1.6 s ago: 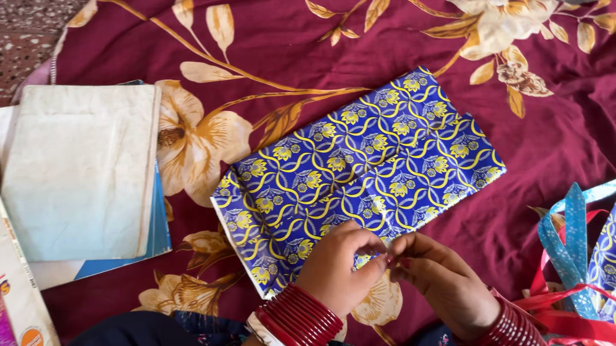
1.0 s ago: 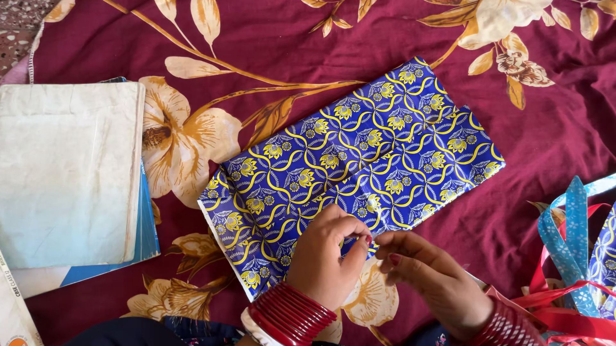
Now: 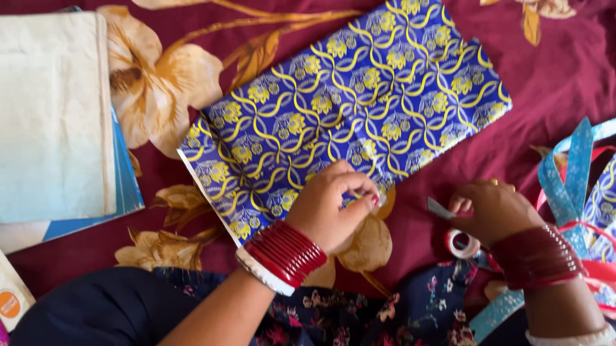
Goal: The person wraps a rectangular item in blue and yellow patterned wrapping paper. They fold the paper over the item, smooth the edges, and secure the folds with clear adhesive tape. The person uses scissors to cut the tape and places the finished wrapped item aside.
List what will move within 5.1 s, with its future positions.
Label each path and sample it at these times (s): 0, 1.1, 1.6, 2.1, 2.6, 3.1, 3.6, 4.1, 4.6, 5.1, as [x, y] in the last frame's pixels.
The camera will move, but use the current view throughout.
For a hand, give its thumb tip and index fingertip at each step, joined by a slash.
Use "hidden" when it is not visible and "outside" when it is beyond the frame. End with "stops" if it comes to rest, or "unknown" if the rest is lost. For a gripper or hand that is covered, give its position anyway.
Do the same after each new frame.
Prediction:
red-handled cutter blade: [448, 213] [393, 186] [387, 181] [386, 181] [388, 186] [420, 184] [388, 182] [391, 184] [381, 184] [384, 188]
left hand: [375, 201]/[374, 197] [380, 200]/[384, 196] [382, 199]/[384, 195] [381, 196]/[382, 189] [380, 194]/[382, 187] [380, 197]/[381, 200] [384, 196]/[379, 195] [384, 195]/[378, 193] [382, 196]/[385, 194] [382, 199]/[382, 201]
right hand: [450, 219]/[458, 209] [407, 184]/[388, 178] [398, 189]/[388, 177] [390, 188]/[386, 184] [407, 197]/[388, 177] [427, 166]/[413, 172] [398, 178]/[393, 185] [404, 189]/[385, 174] [387, 185]/[384, 184] [395, 186]/[390, 189]

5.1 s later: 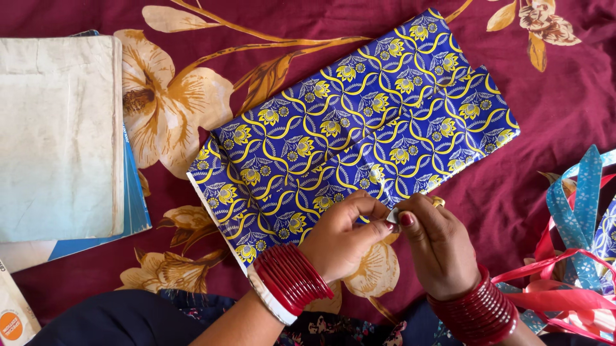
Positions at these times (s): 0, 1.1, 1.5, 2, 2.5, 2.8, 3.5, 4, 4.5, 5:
red-handled cutter blade: [395, 217] [386, 213] [381, 215] [386, 207] [426, 205] [429, 210] [425, 215] [424, 220] [423, 221] [431, 244]
piece of clear tape: [393, 224] [383, 217] [378, 219] [380, 214] [381, 212] [385, 210] [382, 216] [384, 221] [380, 222] [385, 222]
left hand: [390, 225]/[390, 227] [380, 223]/[377, 211] [376, 225]/[375, 210] [375, 216]/[371, 211] [373, 211]/[370, 208] [376, 211]/[372, 208] [378, 218]/[374, 213] [384, 226]/[379, 212] [377, 222]/[368, 220] [377, 224]/[371, 223]
right hand: [404, 213]/[398, 215] [395, 217]/[390, 214] [391, 217]/[384, 216] [398, 211]/[386, 218] [430, 183]/[416, 199] [400, 218]/[397, 203] [393, 219]/[387, 216] [394, 226]/[388, 220] [392, 229]/[385, 222] [427, 201]/[396, 198]

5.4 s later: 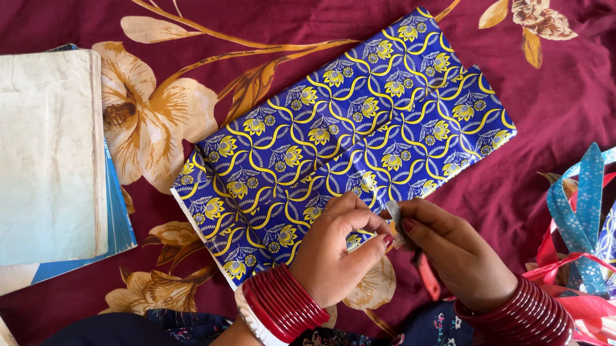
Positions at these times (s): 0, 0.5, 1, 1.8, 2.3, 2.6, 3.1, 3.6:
red-handled cutter blade: [414, 250] [396, 256] [394, 259] [396, 261] [392, 262] [389, 271] [380, 267] [376, 287]
piece of clear tape: [394, 238] [384, 237] [380, 235] [383, 235] [385, 234] [382, 239] [388, 235] [375, 241]
left hand: [384, 244]/[382, 240] [376, 242]/[371, 243] [373, 237]/[366, 237] [376, 237]/[371, 232] [375, 237]/[372, 233] [376, 242]/[371, 237] [375, 239]/[372, 236] [371, 250]/[367, 250]
right hand: [411, 223]/[393, 209] [398, 227]/[393, 221] [391, 237]/[383, 234] [393, 237]/[392, 239] [393, 237]/[391, 237] [391, 245]/[388, 243] [402, 239]/[397, 238] [384, 253]/[384, 250]

